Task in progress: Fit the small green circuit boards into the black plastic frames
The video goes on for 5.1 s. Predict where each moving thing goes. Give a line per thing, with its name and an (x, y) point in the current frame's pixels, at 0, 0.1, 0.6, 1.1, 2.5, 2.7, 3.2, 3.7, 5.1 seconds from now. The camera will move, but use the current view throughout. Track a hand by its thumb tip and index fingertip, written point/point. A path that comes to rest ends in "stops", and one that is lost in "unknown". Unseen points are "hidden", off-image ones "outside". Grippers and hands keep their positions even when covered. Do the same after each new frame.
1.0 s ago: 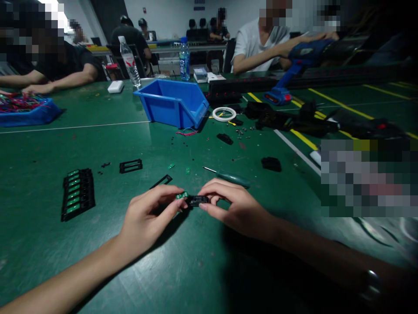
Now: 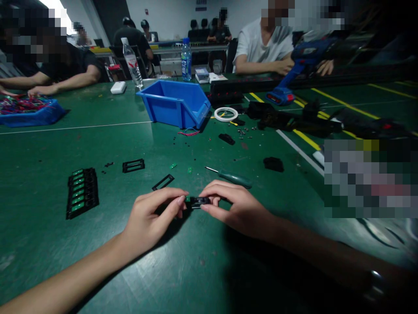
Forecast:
small green circuit board: (187, 199) (186, 198) (181, 189) (181, 187) (180, 191) (179, 191) stops
left hand: (181, 202)/(188, 197) (180, 201)/(188, 197) (183, 195)/(185, 185) (182, 195)/(186, 184) (182, 196)/(183, 190) (181, 195)/(182, 190) (178, 194)/(186, 185) (180, 193)/(179, 190) (183, 195)/(178, 185)

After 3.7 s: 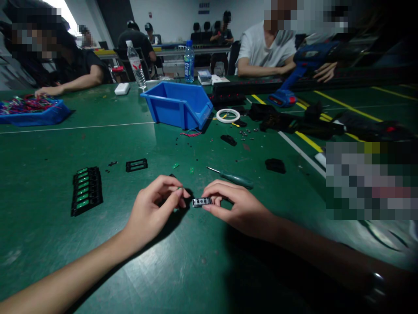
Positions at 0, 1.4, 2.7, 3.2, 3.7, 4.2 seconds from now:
small green circuit board: (181, 189) (179, 187) (183, 191) (187, 193) (197, 207) (199, 209)
left hand: (183, 191)/(182, 189) (186, 194)/(182, 184) (185, 196)/(184, 192) (187, 199)/(186, 194) (196, 211)/(199, 204) (197, 215)/(201, 209)
right hand: (206, 206)/(202, 203) (206, 206)/(203, 203) (205, 207)/(202, 203) (206, 207)/(202, 203) (203, 215)/(200, 209) (203, 217)/(200, 210)

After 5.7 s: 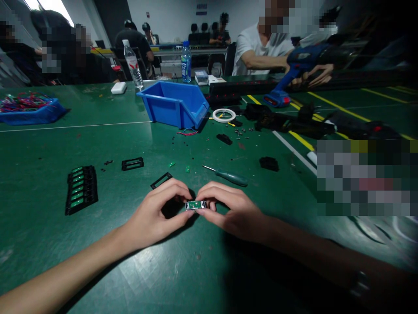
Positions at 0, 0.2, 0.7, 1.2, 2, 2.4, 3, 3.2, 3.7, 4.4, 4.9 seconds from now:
small black plastic housing: (197, 205) (197, 205) (196, 208) (195, 210) (195, 206) (194, 207) (196, 214) stops
left hand: (193, 211)/(194, 203) (193, 214)/(195, 200) (190, 204)/(195, 199) (190, 204)/(195, 200) (194, 220)/(196, 195) (193, 221)/(198, 197) (198, 228)/(200, 206) (197, 229)/(200, 206) (192, 221)/(198, 206) stops
right hand: (199, 211)/(196, 206) (201, 210)/(197, 205) (202, 215)/(195, 206) (201, 215)/(193, 207) (202, 209)/(195, 191) (203, 221)/(191, 189) (198, 228)/(188, 206) (200, 228)/(188, 206) (199, 226)/(187, 205) (199, 227)/(188, 205) (198, 232)/(188, 208)

